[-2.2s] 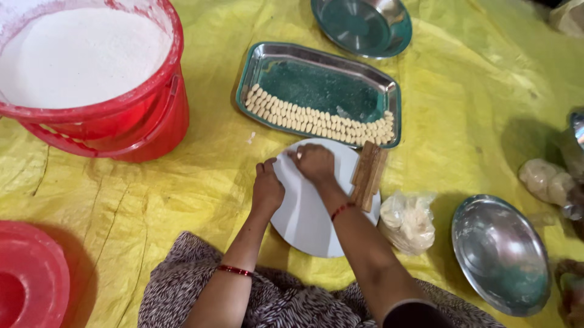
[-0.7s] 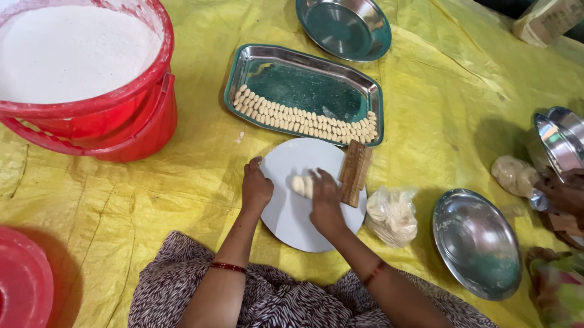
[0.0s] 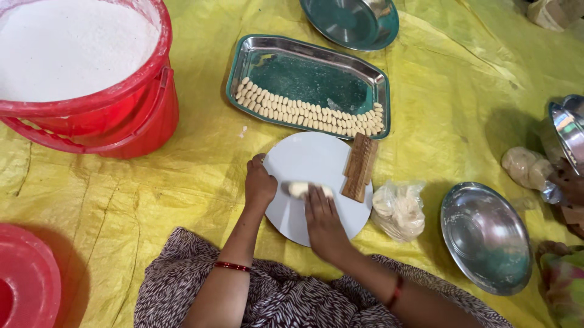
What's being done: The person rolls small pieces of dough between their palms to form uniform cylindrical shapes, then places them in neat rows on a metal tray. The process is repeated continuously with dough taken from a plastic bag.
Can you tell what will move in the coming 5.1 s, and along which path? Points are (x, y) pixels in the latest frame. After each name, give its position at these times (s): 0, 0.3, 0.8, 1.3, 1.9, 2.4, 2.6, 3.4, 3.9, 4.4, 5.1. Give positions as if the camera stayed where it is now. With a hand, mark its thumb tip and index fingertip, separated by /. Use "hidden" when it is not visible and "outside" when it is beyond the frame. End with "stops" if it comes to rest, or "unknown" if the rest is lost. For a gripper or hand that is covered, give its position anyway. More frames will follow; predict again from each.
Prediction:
large lump of dough: (308, 190) (293, 163) (292, 158) (302, 190) (297, 183) (293, 198) (365, 208) (355, 210) (309, 205) (313, 205) (350, 196)
carved wooden mould board: (360, 168) (360, 168) (360, 168) (356, 173) (333, 200) (342, 193) stops
left hand: (266, 177)/(262, 156) (264, 178)/(257, 155) (261, 173)/(258, 152) (317, 207)/(322, 180) (280, 168)/(303, 172) (275, 172)/(278, 153) (356, 242)/(349, 200) (355, 232)/(356, 191) (295, 189)/(296, 150) (306, 196)/(303, 162) (337, 211)/(342, 181)
right hand: (313, 222)/(308, 193) (285, 172)/(304, 141) (281, 163)/(305, 130) (350, 176)/(367, 160) (324, 175)/(328, 161) (300, 213)/(298, 172) (380, 163)/(381, 136) (370, 170)/(368, 141) (330, 210)/(305, 173) (310, 189)/(310, 160) (377, 170)/(359, 151)

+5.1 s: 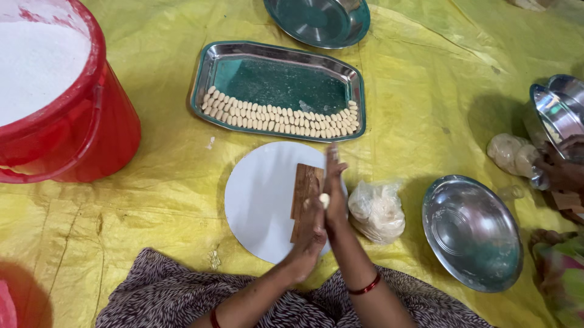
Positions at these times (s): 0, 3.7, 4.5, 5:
large lump of dough: (323, 200) (271, 197) (263, 200) (262, 213)
left hand: (305, 218)/(314, 184) (271, 189)/(270, 193) (261, 180)/(273, 189) (270, 188)/(265, 166)

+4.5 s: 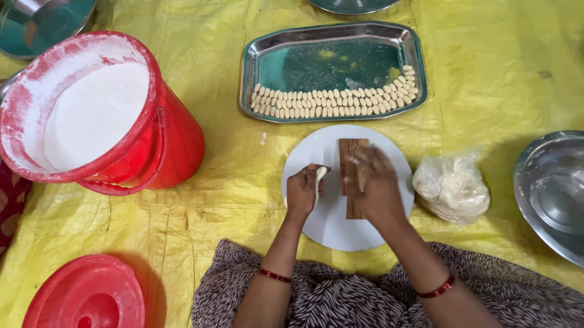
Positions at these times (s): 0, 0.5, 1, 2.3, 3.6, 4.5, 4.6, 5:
large lump of dough: (318, 182) (319, 195) (315, 198) (309, 196) (314, 204) stops
small dough piece: hidden hidden hidden (370, 160) (380, 169) stops
left hand: (314, 163)/(328, 170) (324, 170)/(317, 148) (329, 172)/(336, 177) (314, 162)/(318, 174) (333, 180)/(313, 148) (333, 180)/(337, 187) stops
right hand: (344, 178)/(346, 152) (330, 189)/(326, 174) (341, 177)/(335, 170) (380, 158)/(373, 164) (335, 187)/(327, 175) (342, 185)/(339, 178) (343, 184)/(340, 176) (340, 189)/(334, 176)

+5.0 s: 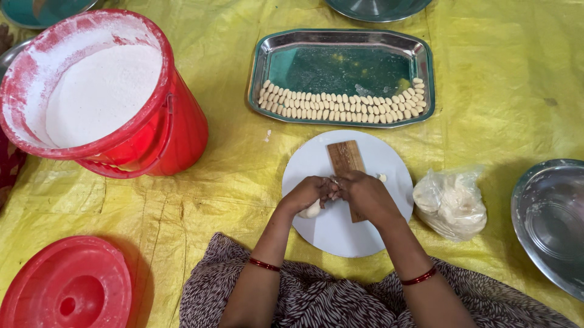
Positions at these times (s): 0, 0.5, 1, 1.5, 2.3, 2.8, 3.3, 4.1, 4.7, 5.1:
small dough piece: hidden (403, 152) (385, 165) (382, 167) (376, 170) stops
small dough piece: hidden hidden hidden hidden hidden hidden hidden (403, 160) (394, 169) (388, 175)
left hand: (333, 185)/(335, 193) (323, 170)/(323, 182) (323, 167)/(323, 182) (318, 164)/(329, 176) (332, 178)/(338, 169) (336, 185)/(336, 194) (334, 186)/(336, 195) (326, 176)/(329, 184) (328, 174)/(329, 186) (329, 173)/(333, 185)
right hand: (341, 194)/(335, 181) (416, 151)/(396, 160) (393, 156)/(394, 151) (379, 161)/(372, 163) (334, 185)/(332, 176) (342, 193)/(338, 183) (344, 195)/(339, 186) (414, 153)/(417, 155) (401, 161)/(401, 161) (412, 169)/(400, 158)

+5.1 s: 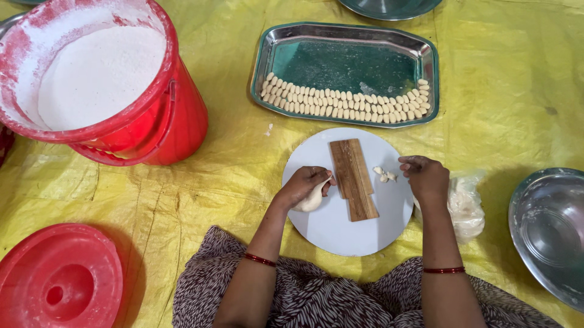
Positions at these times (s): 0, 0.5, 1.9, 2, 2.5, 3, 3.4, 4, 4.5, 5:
large lump of dough: (311, 199) (310, 204) (305, 194) (305, 187) (300, 198) stops
small dough piece: hidden hidden (351, 187) (365, 163) hidden hidden hidden hidden hidden hidden
left hand: (330, 171)/(333, 184) (335, 185)/(319, 150) (310, 169)/(317, 173) (298, 153)/(310, 157) (317, 133)/(332, 119) (348, 156)/(371, 143) (342, 161)/(363, 149) (332, 191)/(350, 168) (303, 170)/(332, 153) (321, 171)/(349, 151)
right hand: (412, 171)/(401, 159) (332, 194)/(324, 177) (350, 179)/(349, 193) (372, 164)/(363, 177) (337, 196)/(327, 166) (343, 170)/(361, 125) (336, 172)/(330, 141) (307, 202)/(305, 163) (303, 223)/(298, 171) (316, 204)/(311, 155)

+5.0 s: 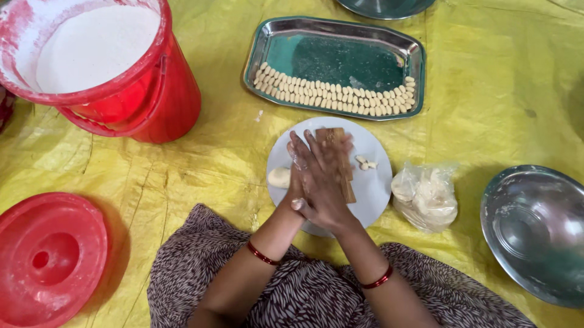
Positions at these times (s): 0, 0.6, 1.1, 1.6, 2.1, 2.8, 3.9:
small dough piece: hidden hidden (312, 191) (318, 176) (364, 152) (344, 169) (351, 155)
left hand: (309, 160)/(337, 142) (312, 167)/(345, 161) (292, 145)/(334, 141) (280, 130)/(315, 118) (346, 203)/(337, 171) (334, 207)/(337, 202) (345, 218)/(347, 212)
right hand: (299, 185)/(297, 139) (285, 193)/(297, 140) (343, 158)/(331, 137) (316, 182)/(321, 172) (361, 152)/(363, 146) (344, 169)/(347, 162) (355, 141)/(359, 140)

